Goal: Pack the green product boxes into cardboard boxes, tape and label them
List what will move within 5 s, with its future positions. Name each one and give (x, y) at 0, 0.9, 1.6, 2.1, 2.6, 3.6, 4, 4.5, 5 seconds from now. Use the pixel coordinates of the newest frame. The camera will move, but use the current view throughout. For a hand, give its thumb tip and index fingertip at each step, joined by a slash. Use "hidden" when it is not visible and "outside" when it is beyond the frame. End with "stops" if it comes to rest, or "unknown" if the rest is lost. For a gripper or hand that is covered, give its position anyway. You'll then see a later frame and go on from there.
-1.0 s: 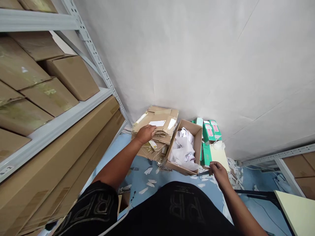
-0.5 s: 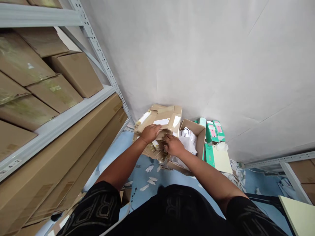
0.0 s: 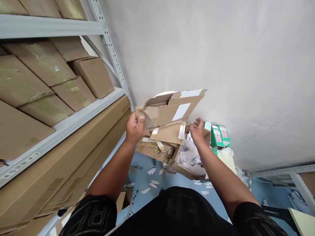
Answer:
small brown cardboard box: (188, 136) (271, 173) outside outside outside outside outside outside outside
right hand: (188, 125)/(195, 118) (300, 209)/(293, 187) outside unknown

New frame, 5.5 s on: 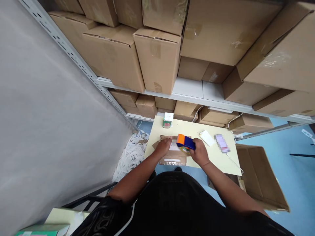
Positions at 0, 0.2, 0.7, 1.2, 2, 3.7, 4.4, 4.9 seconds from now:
small brown cardboard box: (173, 153) (173, 154) (173, 156) (172, 154) (175, 154) (181, 149) (179, 156) (185, 152)
blue and orange tape dispenser: (185, 143) (178, 143) (175, 144) (176, 143) (176, 141) (206, 151) stops
left hand: (171, 138)/(173, 143) (169, 140)/(172, 142) (168, 140)/(169, 143) (153, 142)/(154, 146) (169, 152)/(169, 139) (165, 146)/(165, 141) (166, 143)/(169, 146) (173, 154)/(169, 146)
right hand: (192, 149)/(191, 142) (185, 148)/(182, 141) (184, 149)/(180, 142) (184, 149)/(180, 142) (183, 146)/(179, 137) (201, 148)/(193, 148) (199, 146)/(193, 151) (197, 158)/(197, 151)

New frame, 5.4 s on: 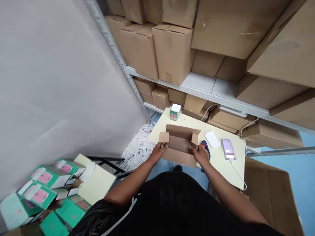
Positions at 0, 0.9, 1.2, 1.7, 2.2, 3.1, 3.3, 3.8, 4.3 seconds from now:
small brown cardboard box: (180, 144) (102, 213) (80, 223) (78, 230) outside outside outside outside (156, 169)
crumpled white packing paper: hidden hidden hidden outside outside outside outside (86, 223) (152, 163)
left hand: (168, 146)/(167, 142) outside/(77, 220) outside outside outside outside outside outside/(49, 228) (136, 168)/(135, 155)
right hand: (193, 147)/(194, 149) (129, 185)/(134, 182) (110, 186)/(116, 184) (91, 204)/(99, 201) (90, 225)/(99, 219) (86, 221)/(95, 215) (85, 224)/(93, 219) (124, 207)/(124, 205) (177, 154)/(175, 165)

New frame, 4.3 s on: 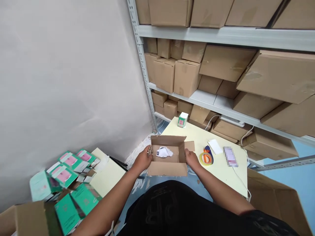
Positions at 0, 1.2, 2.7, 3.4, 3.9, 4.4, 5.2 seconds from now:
small brown cardboard box: (168, 156) (185, 131) (185, 131) (185, 135) (185, 136) (148, 164) (89, 234)
green product box: (183, 120) hidden (186, 135) (185, 138) (181, 138) (148, 162) (106, 213)
crumpled white packing paper: (164, 153) (184, 131) hidden hidden hidden hidden hidden
right hand: (185, 147)/(183, 158) (200, 145)/(199, 148) (195, 133)/(195, 137) (197, 140)/(196, 142) unknown

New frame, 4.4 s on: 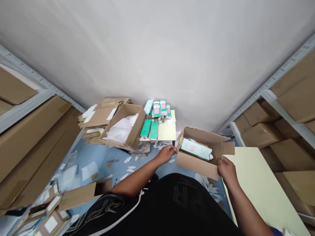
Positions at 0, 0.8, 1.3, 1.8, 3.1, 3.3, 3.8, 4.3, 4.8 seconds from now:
small brown cardboard box: (200, 153) (151, 146) (152, 144) (150, 142) (147, 142) (163, 147) (217, 175) (249, 181) (256, 170)
green product box: (196, 150) (152, 144) (153, 143) (150, 141) (148, 141) (163, 145) (214, 171) (247, 178) (252, 165)
crumpled white packing paper: hidden hidden hidden hidden (149, 141) (163, 145) (215, 171) (248, 178) (258, 172)
left hand: (175, 150)/(176, 151) (134, 130)/(134, 124) unknown
right hand: (217, 158)/(215, 159) (166, 146)/(167, 152) (166, 145)/(167, 150) (164, 142)/(165, 147) (168, 148)/(168, 152) (180, 157)/(179, 161) (231, 194)/(243, 188) (251, 210)/(262, 196) (259, 191)/(267, 190)

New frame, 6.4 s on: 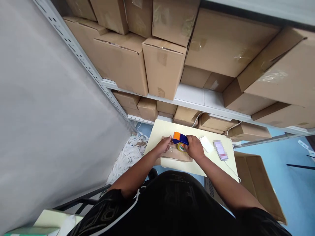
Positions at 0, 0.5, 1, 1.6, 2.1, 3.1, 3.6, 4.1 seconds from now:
blue and orange tape dispenser: (181, 141) (178, 141) (176, 142) (171, 146) (171, 145) (210, 155) (204, 155) (199, 155)
left hand: (172, 137)/(174, 141) (171, 141)/(173, 142) (163, 139)/(165, 141) (160, 144)/(161, 148) (165, 154)/(165, 140) (170, 151)/(167, 140) (167, 149)/(163, 137) unknown
right hand: (186, 145)/(185, 137) (184, 145)/(181, 136) (184, 147)/(181, 138) (178, 152)/(176, 143) (178, 151)/(176, 142) (214, 159)/(210, 149) unknown

